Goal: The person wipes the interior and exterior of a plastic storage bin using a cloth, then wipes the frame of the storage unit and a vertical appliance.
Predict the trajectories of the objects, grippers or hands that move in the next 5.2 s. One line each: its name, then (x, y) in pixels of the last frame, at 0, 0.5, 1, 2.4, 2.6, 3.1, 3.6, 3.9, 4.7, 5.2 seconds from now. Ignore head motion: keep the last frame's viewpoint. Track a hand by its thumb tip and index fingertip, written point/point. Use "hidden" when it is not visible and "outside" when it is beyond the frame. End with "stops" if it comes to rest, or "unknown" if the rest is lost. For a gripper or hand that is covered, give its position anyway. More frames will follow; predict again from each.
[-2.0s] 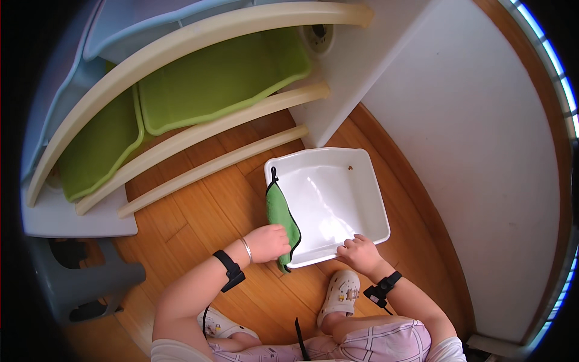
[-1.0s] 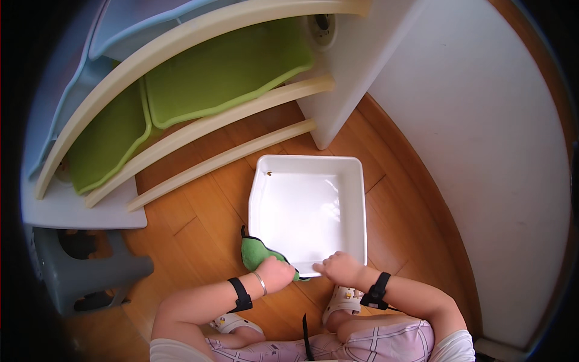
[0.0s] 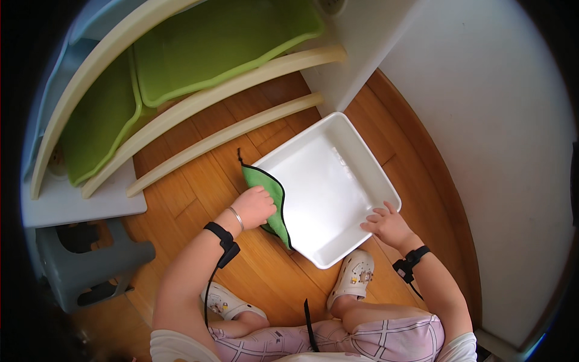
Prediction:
white plastic storage bin: (322, 190) (299, 193) (292, 188) (291, 180) (291, 183) (295, 183) (295, 187) (299, 189) (290, 177) (287, 183)
green and gray cleaning cloth: (271, 202) (268, 243) (317, 240) (281, 246) (296, 254) (248, 233) (299, 243) (271, 240) (285, 249) (275, 241)
left hand: (266, 217)/(265, 214) (276, 255)/(275, 254) (346, 252)/(345, 232) (281, 257)/(285, 247) (298, 264)/(300, 256) (242, 236)/(248, 226) (315, 268)/(315, 243) (266, 258)/(277, 234) (270, 256)/(269, 247) (286, 255)/(276, 241)
right hand: (373, 230)/(365, 228) (343, 242)/(348, 213) (349, 215)/(346, 222) (357, 199)/(361, 191) (340, 215)/(340, 211) (350, 210)/(351, 202) (353, 206)/(353, 198) (356, 203)/(357, 195) (348, 225)/(347, 224) (359, 204)/(353, 205)

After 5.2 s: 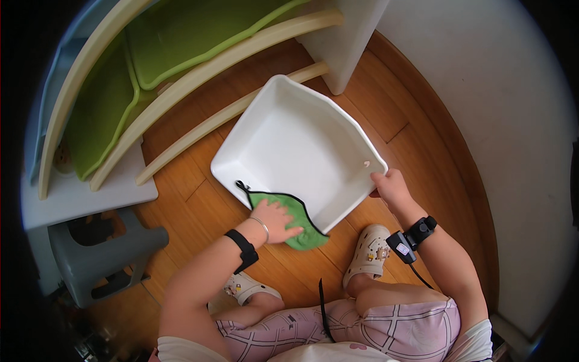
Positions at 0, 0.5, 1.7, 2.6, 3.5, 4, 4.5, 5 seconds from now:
white plastic storage bin: (297, 156) (309, 170) (299, 181) (291, 199) (296, 201) (290, 200) (300, 191) (304, 170)
green and gray cleaning cloth: (288, 217) (281, 213) (335, 229) (329, 205) (288, 180) (320, 170) (349, 192) (358, 182)
left hand: (299, 231)/(289, 217) (290, 210)/(267, 194) (341, 245)/(341, 227) (332, 222)/(335, 198) (298, 188)/(280, 177) (334, 180)/(320, 163) (362, 210)/(364, 200) (366, 209)/(368, 203)
right hand: (373, 174)/(366, 176) (389, 158)/(386, 156) (362, 189)/(362, 167) (358, 205)/(357, 185) (360, 204)/(354, 184) (359, 204)/(355, 183) (364, 198)/(363, 187) (369, 190)/(364, 191)

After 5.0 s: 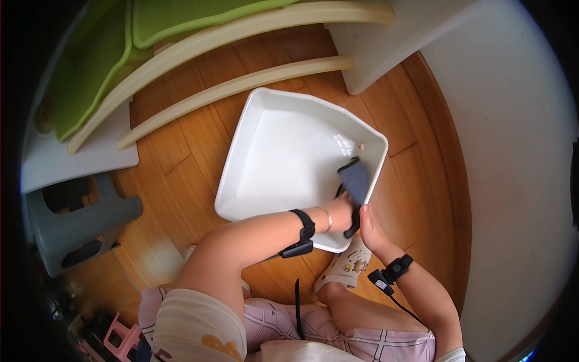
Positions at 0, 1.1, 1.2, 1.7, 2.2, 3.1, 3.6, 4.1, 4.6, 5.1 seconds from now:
white plastic storage bin: (300, 167) (295, 171) (295, 174) (294, 175) (292, 174) (308, 156) (300, 167) (293, 169) (293, 150) (316, 150)
green and gray cleaning cloth: (353, 190) (272, 154) (278, 149) (314, 187) (268, 152) (251, 149) (288, 208) (318, 142) (349, 197) (271, 217)
left hand: (355, 219)/(357, 213) (281, 177)/(272, 151) (280, 165)/(271, 134) (317, 212)/(325, 186) (268, 175)/(257, 142) (244, 176)/(240, 152) (281, 238)/(290, 223) (320, 189)/(322, 158) (355, 146)/(353, 146) (303, 160)/(315, 155)
right hand: (364, 205)/(357, 201) (352, 203)/(357, 192) (351, 205)/(356, 192) (354, 206)/(356, 199) (352, 209)/(354, 206) (387, 176)/(389, 173) (379, 179)/(374, 167) (369, 191)/(367, 179) (350, 209)/(356, 168) (401, 165)/(406, 115)

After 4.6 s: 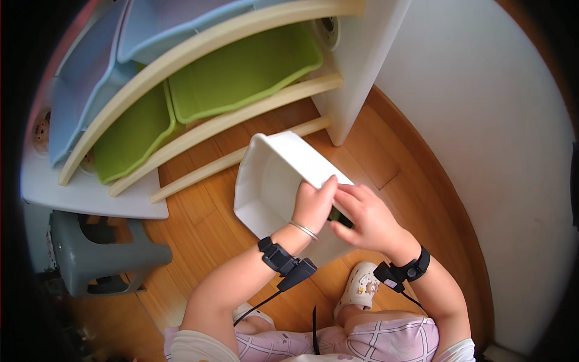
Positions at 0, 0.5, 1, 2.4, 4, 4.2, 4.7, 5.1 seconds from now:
white plastic storage bin: (291, 188) (307, 186) (279, 204) (340, 188) stops
green and gray cleaning cloth: (338, 217) (282, 237) hidden (278, 160) (332, 154) (322, 134) (324, 146) (331, 173)
left hand: (334, 178)/(335, 180) (298, 192)/(308, 191) (245, 177)/(244, 175) (316, 158)/(291, 138) (366, 190)/(359, 151) (357, 150)/(352, 116) (347, 180)/(339, 149) (354, 214)/(349, 181)
right hand: (337, 222)/(335, 192) (357, 179)/(360, 147) (282, 167)/(273, 131) (399, 184)/(387, 202) (406, 183)/(391, 198) (399, 184)/(388, 200) stops

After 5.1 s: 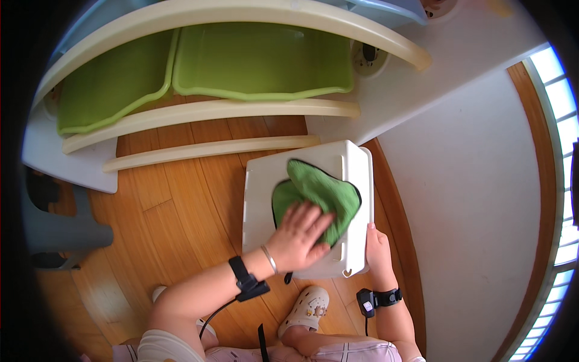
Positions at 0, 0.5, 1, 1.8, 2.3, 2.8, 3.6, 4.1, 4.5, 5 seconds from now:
white plastic storage bin: (308, 210) (308, 207) (311, 209) (310, 210) (314, 211) (312, 210) (313, 210) (311, 209) (315, 204) (317, 202)
green and gray cleaning cloth: (315, 202) (313, 235) (249, 197) (255, 172) (267, 218) (244, 228) (291, 198) (317, 212) (314, 223) (319, 225)
left hand: (329, 247)/(331, 215) (322, 276)/(336, 259) (267, 215)/(252, 197) (270, 190)/(259, 173) (289, 251)/(282, 224) (263, 254)/(251, 232) (313, 229)/(310, 201) (323, 252)/(338, 233) (314, 258)/(330, 244) (335, 267)/(348, 246)

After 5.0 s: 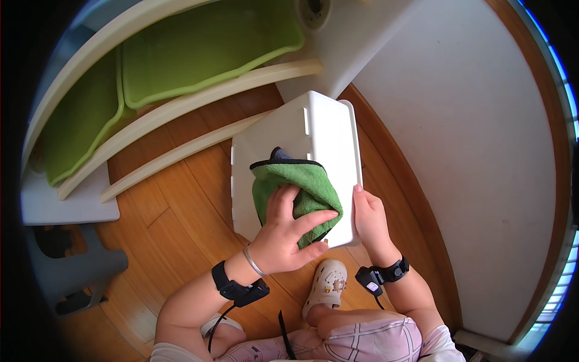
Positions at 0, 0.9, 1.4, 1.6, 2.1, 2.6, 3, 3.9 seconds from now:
white plastic storage bin: (299, 170) (299, 172) (298, 171) (298, 174) (298, 171) (288, 183) (243, 206) (163, 152)
green and gray cleaning cloth: (295, 196) (291, 188) (288, 190) (274, 178) (247, 198) (195, 217) (189, 268) (125, 223)
left hand: (325, 241)/(334, 214) (320, 250)/(316, 193) (317, 245)/(316, 197) (296, 221)/(287, 180) (274, 231)/(262, 202) (205, 149)/(202, 184) (203, 239)/(202, 241) (127, 222)/(125, 213)
right hand: (359, 185)/(342, 200) (356, 186)/(341, 201) (355, 183)/(338, 199) (355, 186)/(340, 201) (356, 189)/(341, 192) (265, 234)/(268, 220) (221, 284)/(221, 265) (167, 176)/(163, 176)

